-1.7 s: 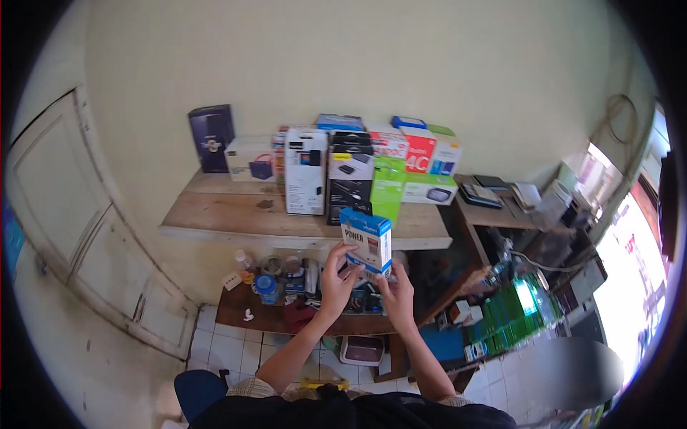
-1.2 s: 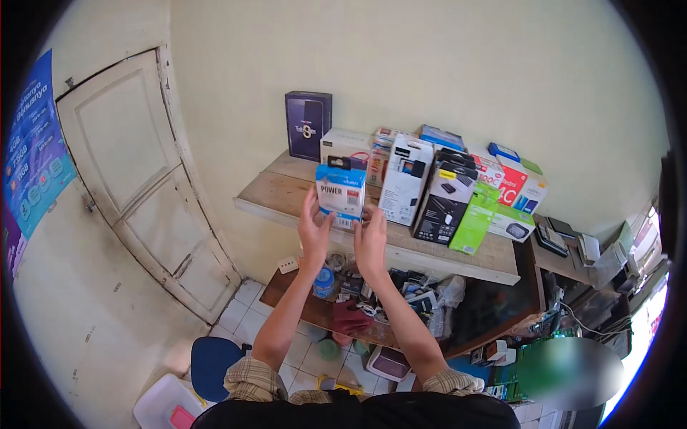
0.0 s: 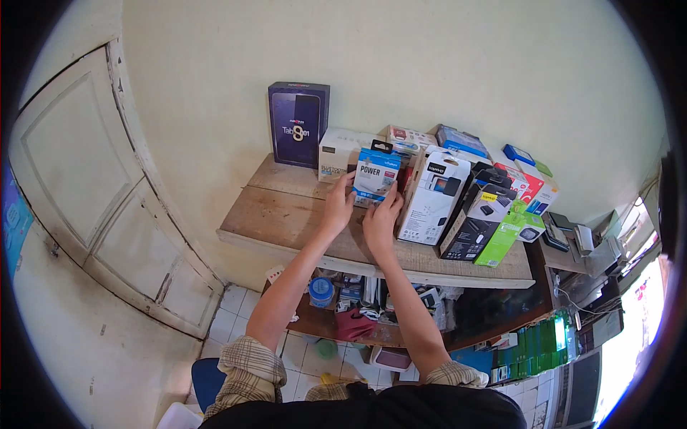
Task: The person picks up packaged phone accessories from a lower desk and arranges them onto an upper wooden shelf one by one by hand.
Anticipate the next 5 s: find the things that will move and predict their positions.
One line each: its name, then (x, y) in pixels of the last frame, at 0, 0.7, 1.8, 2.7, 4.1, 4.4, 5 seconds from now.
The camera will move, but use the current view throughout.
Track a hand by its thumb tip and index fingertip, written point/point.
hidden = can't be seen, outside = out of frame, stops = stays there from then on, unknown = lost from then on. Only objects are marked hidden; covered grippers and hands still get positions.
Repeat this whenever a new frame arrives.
blue and white power bank box with black hang tab: (376, 177) (382, 178) (380, 179) (371, 176) (386, 177) stops
left hand: (354, 193)/(354, 172) (359, 194)/(359, 172) (359, 191)/(365, 188) (360, 187)/(348, 170) (371, 186)/(360, 176) (369, 185)/(356, 170) (379, 375)/(380, 373)
right hand: (373, 209)/(398, 184) (370, 214)/(390, 190) (369, 207)/(387, 189) (375, 209)/(397, 184) (373, 220)/(392, 192) (379, 224)/(393, 195) (437, 423)/(438, 419)

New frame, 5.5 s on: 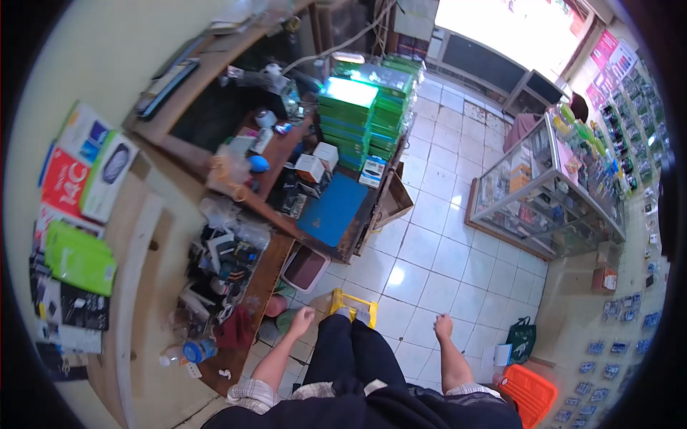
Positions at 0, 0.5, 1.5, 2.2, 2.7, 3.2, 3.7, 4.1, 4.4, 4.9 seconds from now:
blue and white box picturing a black power bank: (372, 172) (372, 172) (377, 185) (272, 257) (117, 351) (110, 400) (87, 385) (77, 360) (73, 354) (70, 349)
left hand: (313, 314)/(313, 310) (360, 191)/(355, 181) (367, 197)/(361, 188) (252, 274)/(262, 254) (145, 357)/(129, 349) (128, 415)/(113, 412) (104, 397)/(95, 394) (92, 371)/(83, 367) (89, 365)/(79, 359) (82, 360)/(72, 355)
right hand: (437, 314)/(438, 315) (384, 194)/(386, 189) (386, 203)/(389, 194) (306, 314)/(305, 283) (148, 392)/(128, 359) (124, 396)/(113, 383) (94, 377)/(82, 368) (93, 371)/(76, 351) stops

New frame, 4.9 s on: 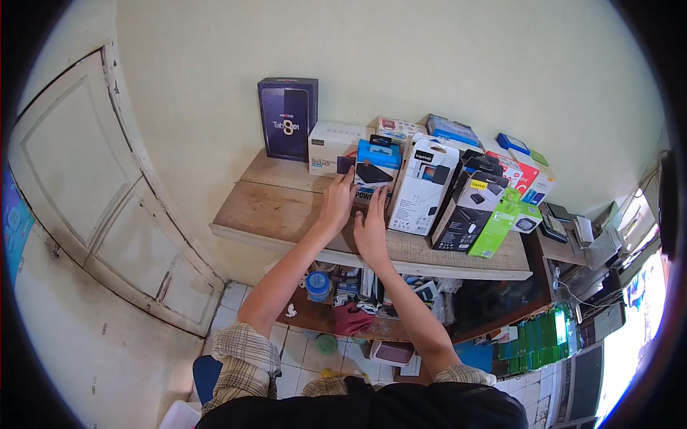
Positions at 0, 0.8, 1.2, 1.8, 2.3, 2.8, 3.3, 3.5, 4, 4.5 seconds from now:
small orange and white box: (499, 329) (499, 329) (499, 329) (499, 329) (499, 329) (499, 329) (499, 329) (499, 329) (503, 334) (526, 365)
left hand: (356, 185)/(354, 168) (354, 187)/(354, 170) (353, 184)/(352, 166) (349, 278)/(349, 271) (323, 385)/(322, 381) (440, 376)/(443, 371) (494, 332)/(491, 323) (495, 331)/(493, 322) (498, 336)/(498, 330) (516, 369)/(515, 363)
right hand: (359, 215)/(380, 188) (361, 210)/(375, 183) (360, 208)/(376, 181) (379, 312)/(372, 297) outside (452, 420)/(452, 421) (500, 337)/(503, 341) (499, 335)/(500, 339) (503, 341)/(504, 338) (526, 376)/(524, 371)

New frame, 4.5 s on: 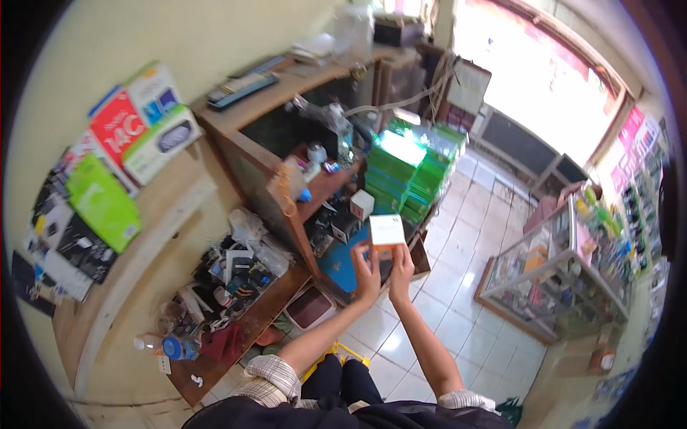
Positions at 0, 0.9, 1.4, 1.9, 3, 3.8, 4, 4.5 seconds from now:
small orange and white box: (386, 235) (142, 166) (141, 180) (136, 178) hidden hidden hidden (135, 181)
small white and pink box: (362, 204) (362, 204) (362, 204) (362, 204) (362, 204) (374, 211) (386, 210) (407, 184)
left hand: (376, 252)/(369, 247) (135, 201)/(113, 187) (147, 211)/(112, 197) (152, 225)/(120, 204) (359, 227)/(352, 215) (368, 219)/(364, 207) (380, 218)/(374, 206) (392, 221)/(378, 187)
right hand: (400, 247)/(395, 241) (153, 180)/(155, 157) (158, 186)/(156, 172) (151, 192)/(151, 168) (372, 218)/(379, 213) (376, 219)/(387, 210) (389, 219)/(401, 208) (417, 209)/(432, 183)

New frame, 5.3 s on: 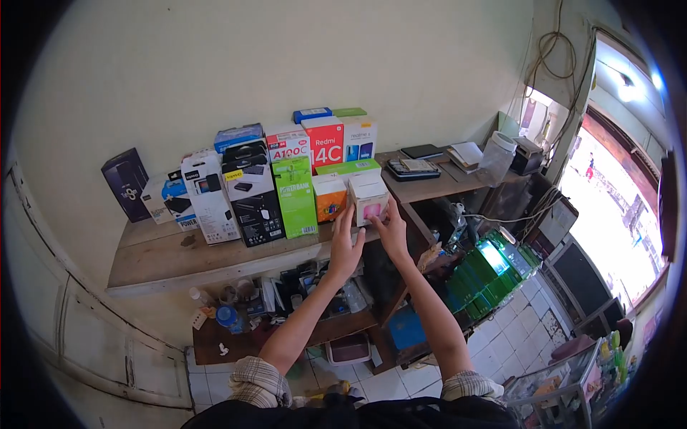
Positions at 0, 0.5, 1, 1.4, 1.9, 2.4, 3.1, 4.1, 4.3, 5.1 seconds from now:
small white and pink box: (368, 198) (364, 196) (357, 187) stops
black earbuds box with white side: (426, 299) (426, 299) (426, 299) (426, 299) (426, 299) (426, 299) (422, 300) (469, 319) (496, 304) (323, 277)
left hand: (362, 230)/(351, 205) (362, 230)/(356, 207) (361, 223)/(351, 202) (363, 226)/(349, 204) (338, 345)/(343, 340) (390, 356)/(395, 349) (417, 300)/(410, 292) (457, 325)/(453, 310) (479, 321)/(474, 290) (310, 310)/(288, 265)
right hand: (371, 218)/(386, 193) (366, 212)/(379, 189) (357, 207)/(370, 184) (356, 208)/(368, 186) (399, 357)/(398, 352) (446, 354)/(447, 352) (422, 306)/(434, 303) (459, 331)/(482, 324) (484, 323)/(510, 312) (331, 308)/(349, 261)

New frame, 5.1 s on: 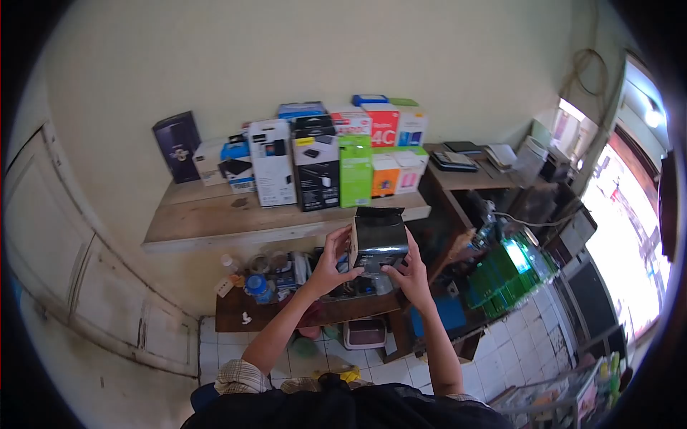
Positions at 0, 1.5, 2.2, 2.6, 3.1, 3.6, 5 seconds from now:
black earbuds box with white side: (379, 240) (211, 178) (211, 175) (211, 175) hidden hidden hidden
black earbuds box with white side: (459, 285) (459, 285) (459, 285) (459, 285) (459, 285) (459, 285) (482, 302)
left hand: (362, 271)/(346, 227) (204, 193)/(195, 178) (203, 216)/(190, 206) (316, 341)/(316, 336) (349, 361)/(349, 357) (439, 306)/(439, 299) (473, 315)/(471, 299)
right hand: (382, 270)/(403, 229) (223, 193)/(221, 180) (241, 228)/(236, 222) (394, 362)/(391, 360) (421, 410)/(420, 411) (458, 317)/(458, 317) (489, 312)/(494, 306)

